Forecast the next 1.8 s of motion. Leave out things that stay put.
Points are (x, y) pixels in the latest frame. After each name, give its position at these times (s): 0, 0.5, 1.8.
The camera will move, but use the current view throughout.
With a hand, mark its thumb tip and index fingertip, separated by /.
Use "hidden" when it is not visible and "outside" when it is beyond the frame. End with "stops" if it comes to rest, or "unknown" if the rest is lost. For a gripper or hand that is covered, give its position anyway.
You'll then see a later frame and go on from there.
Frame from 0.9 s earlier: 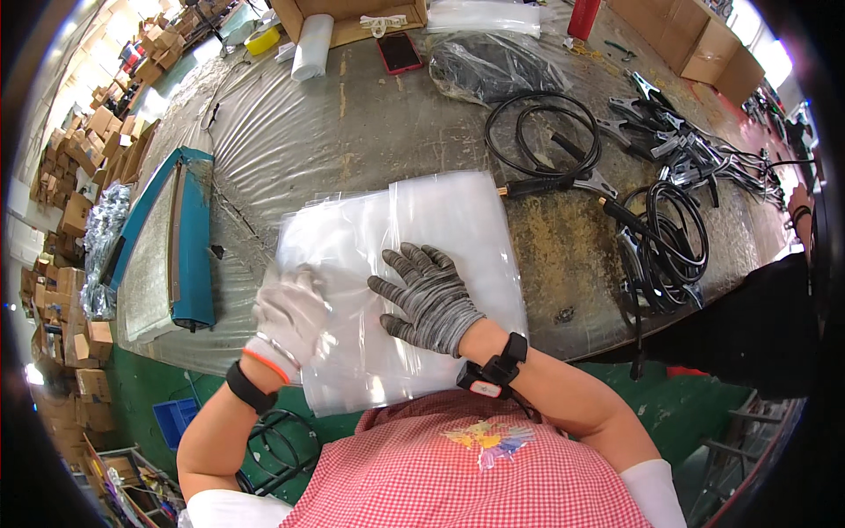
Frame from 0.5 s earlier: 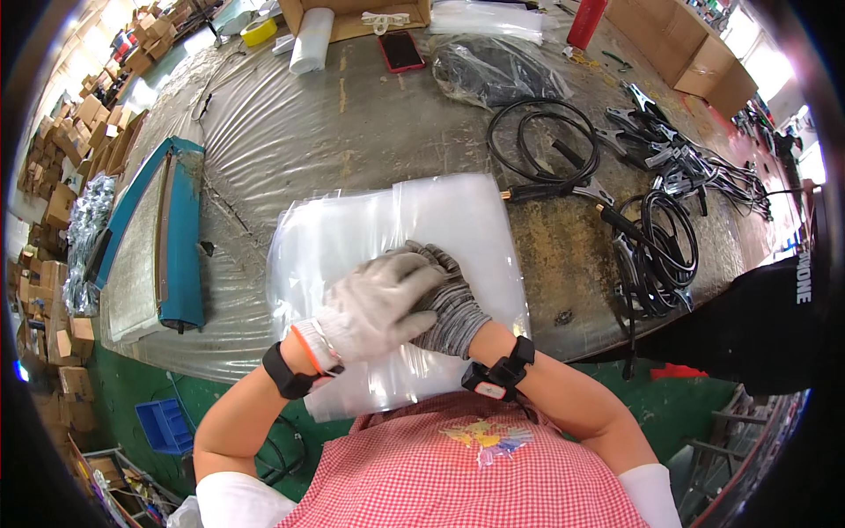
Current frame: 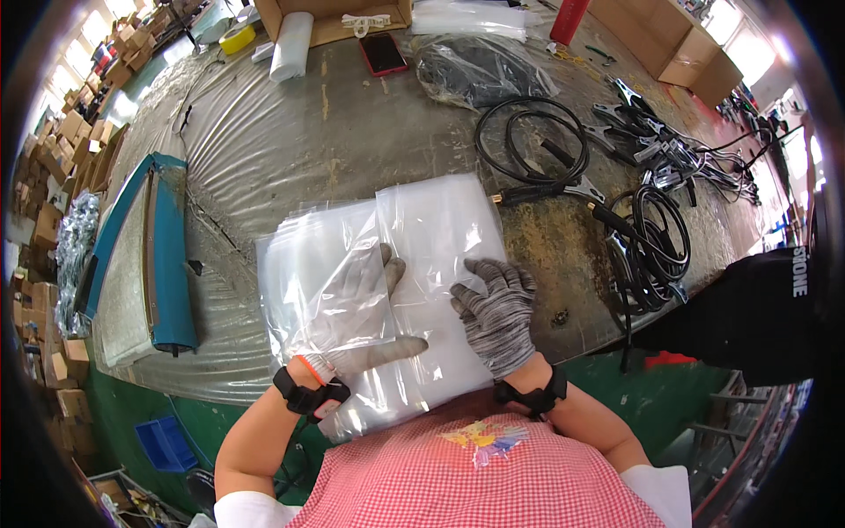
clear plastic bag: (330, 284) (345, 258) (376, 266)
left hand: (413, 338)/(394, 263) (392, 314)/(386, 260) (387, 318)/(396, 298)
right hand: (456, 307)/(462, 286) (476, 299)/(486, 273) (425, 303)/(430, 286)

